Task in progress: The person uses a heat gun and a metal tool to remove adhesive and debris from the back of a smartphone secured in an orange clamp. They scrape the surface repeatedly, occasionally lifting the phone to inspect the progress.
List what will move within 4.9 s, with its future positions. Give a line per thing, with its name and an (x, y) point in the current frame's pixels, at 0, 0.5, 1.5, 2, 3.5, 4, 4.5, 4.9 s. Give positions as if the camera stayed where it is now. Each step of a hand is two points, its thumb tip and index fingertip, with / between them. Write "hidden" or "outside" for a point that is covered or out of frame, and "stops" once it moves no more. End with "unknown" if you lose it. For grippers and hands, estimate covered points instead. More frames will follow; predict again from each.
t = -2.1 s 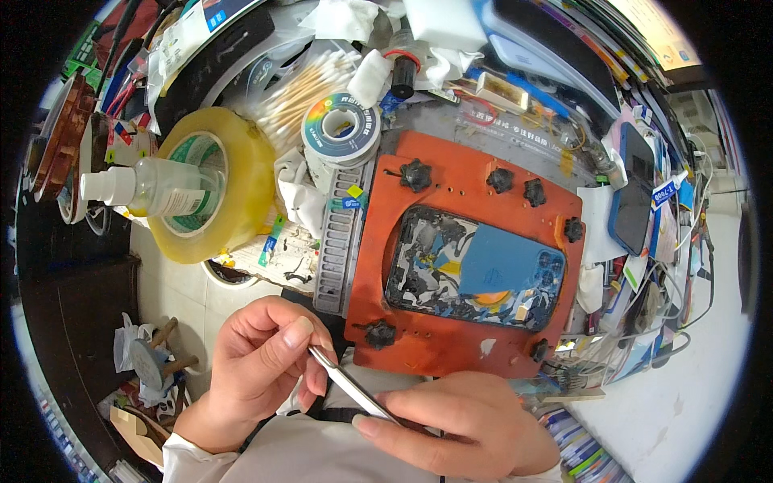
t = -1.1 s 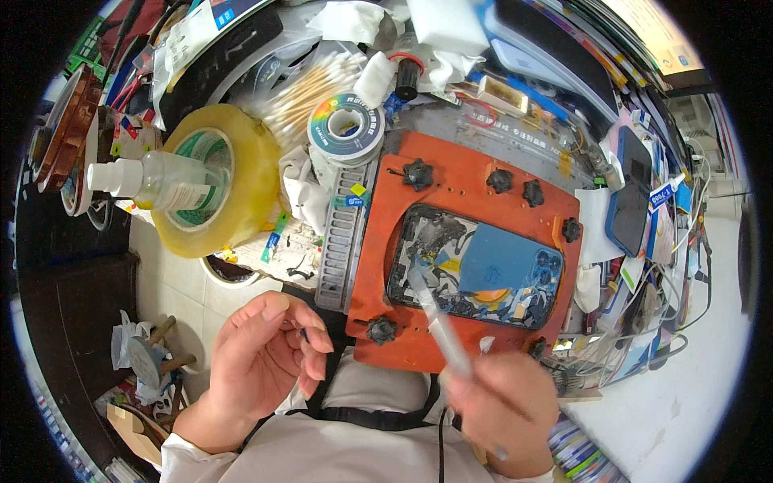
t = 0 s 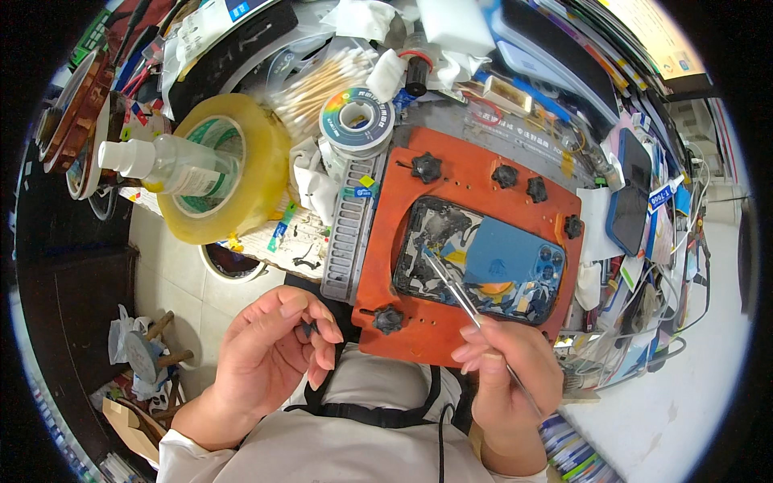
metal tweezers: (476, 320) (462, 324) (476, 336) (466, 333) (481, 232) (481, 232) (377, 395) (475, 237)
small dark glass fragments: (309, 327) (316, 331) (297, 325) (306, 326) (313, 339) (316, 337) (327, 363) (269, 323)
left hand: (280, 298)/(310, 312) (288, 301)/(318, 313) (267, 291)/(301, 310) (277, 294)/(307, 309) (292, 310)/(318, 327) (294, 308)/(319, 329) (309, 322)/(352, 353) (251, 305)/(270, 309)
right hand: (477, 346)/(479, 324) (451, 352)/(464, 332) (464, 363)/(467, 346) (453, 356)/(452, 342) (466, 256)/(476, 239) (466, 257)/(478, 251) (398, 376)/(373, 351) (480, 256)/(476, 234)

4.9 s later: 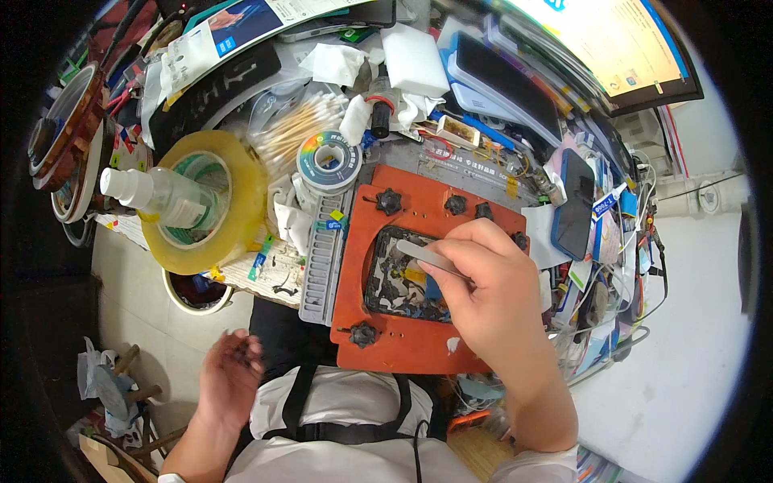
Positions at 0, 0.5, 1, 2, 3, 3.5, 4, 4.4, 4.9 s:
metal tweezers: (432, 258) (467, 291) (431, 383) (429, 342) (431, 334) (430, 332) (433, 327) (432, 335) (428, 331)
small dark glass fragments: (243, 351) (267, 367) hidden hidden hidden hidden hidden hidden hidden
left hand: (224, 334)/(243, 337) (255, 346)/(275, 356) (202, 298)/(216, 310) (254, 345)/(258, 326) (344, 314)/(355, 273) (336, 315)/(344, 276) (340, 307)/(349, 269) (361, 285)/(396, 241) (367, 282)/(404, 232)
right hand: (438, 275)/(433, 256) (439, 302)/(440, 288) (400, 374)/(393, 333) (416, 375)/(438, 343) (419, 362)/(438, 329) (422, 359)/(439, 329) (425, 354)/(438, 327) (427, 362)/(439, 338) (428, 354)/(432, 332)

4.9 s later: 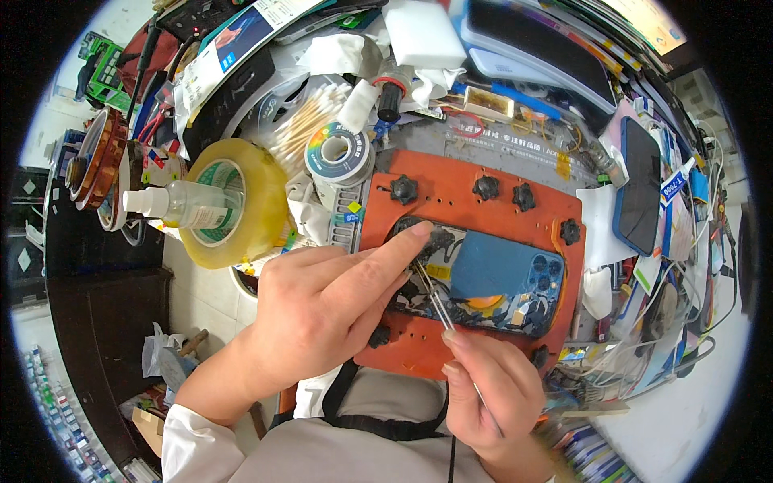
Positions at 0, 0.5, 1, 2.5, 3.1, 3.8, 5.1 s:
metal tweezers: (453, 334) (448, 336) (450, 338) (477, 337) (474, 332) (352, 408) (463, 358)
left hand: (390, 277)/(420, 223) (377, 275)/(413, 232) (360, 268)/(385, 229) (255, 287)/(254, 282) (294, 312)/(291, 305) (278, 320)/(303, 342) (282, 339)/(302, 354)
right hand: (452, 361)/(455, 336) (440, 362)/(448, 337) (441, 365)/(450, 337) (475, 365)/(485, 339) (473, 360)/(481, 333) (351, 431)/(341, 410) (461, 388)/(470, 359)

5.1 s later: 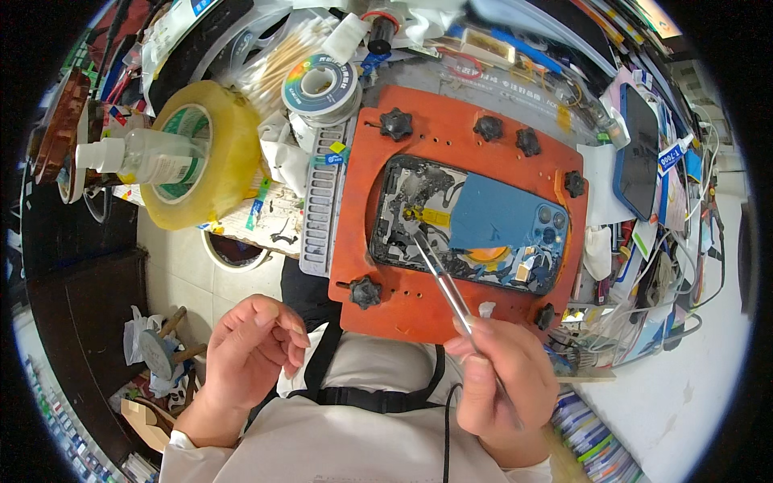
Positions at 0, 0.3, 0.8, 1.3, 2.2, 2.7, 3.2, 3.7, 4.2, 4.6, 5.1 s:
metal tweezers: (465, 320) (488, 323) (418, 396) (477, 329) (481, 330) (477, 323) (427, 396) (492, 356) (474, 338) (487, 339) (458, 377)
left hand: (258, 308)/(281, 323) (274, 312)/(304, 329) (294, 310)/(319, 337) (313, 309)/(322, 322) (328, 341)/(342, 352) (329, 338)/(348, 349) (332, 342)/(357, 353) (324, 336)/(347, 351) (328, 341)/(352, 356) stops
right hand: (463, 353)/(474, 320) (483, 353)/(485, 320) (455, 414)/(439, 399) (473, 358)/(481, 332) (481, 358)/(481, 336) (477, 349)/(479, 325) (449, 419)/(441, 402) (483, 386)/(486, 363) (478, 364)/(480, 342) (484, 369)/(487, 345) (479, 405)/(474, 393)

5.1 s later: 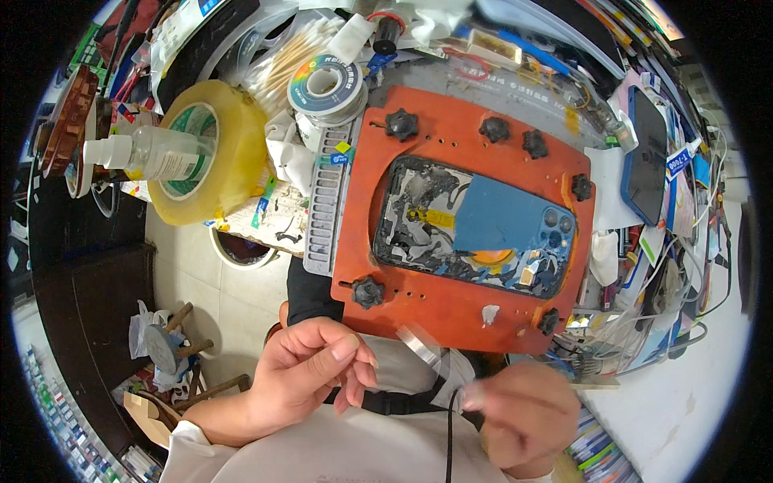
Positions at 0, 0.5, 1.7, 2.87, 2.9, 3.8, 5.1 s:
metal tweezers: (459, 380) (493, 338) (503, 344) (501, 347) (503, 344) (494, 344) (488, 338)
left hand: (334, 342)/(360, 356) (328, 335)/(353, 360) (347, 347)/(373, 371) (341, 346)/(372, 370) (341, 346)/(373, 370) (346, 352)/(381, 366) (332, 340)/(367, 362)
right hand: (479, 409)/(474, 397) (495, 363)/(491, 345) (503, 370)/(505, 352) (490, 374)/(505, 349) (492, 374)/(508, 349) (486, 372)/(498, 345) (469, 369)/(474, 353)

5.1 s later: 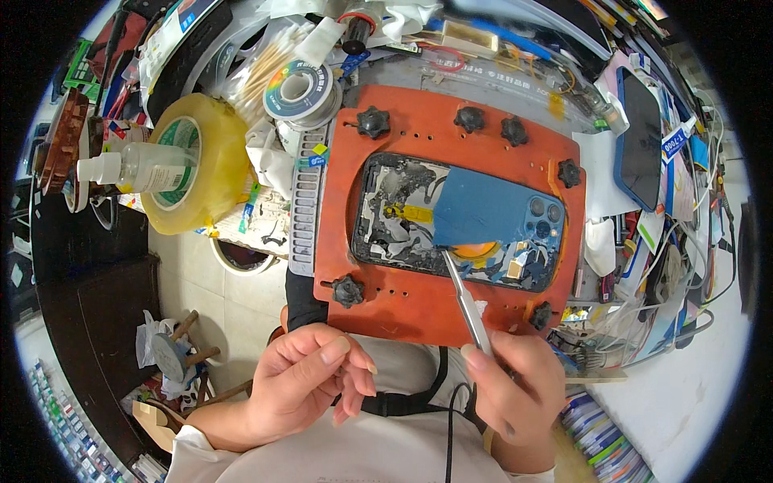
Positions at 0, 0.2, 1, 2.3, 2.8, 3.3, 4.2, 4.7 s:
metal tweezers: (479, 334) (478, 333) (488, 342) (482, 329) (418, 415) (492, 338) (462, 392) (495, 340)
left hand: (321, 340)/(356, 361) (324, 342)/(357, 364) (315, 337)/(346, 364) (322, 341)/(352, 365) (324, 343)/(364, 364) (325, 340)/(361, 367) (343, 345)/(368, 368) (340, 344)/(366, 369)
right hand: (462, 367)/(463, 351) (458, 369)/(461, 350) (484, 377)/(489, 356) (474, 359)/(483, 337) (433, 434)/(437, 424) (491, 370)/(498, 352) (473, 422)/(484, 411) (489, 367)/(502, 347)

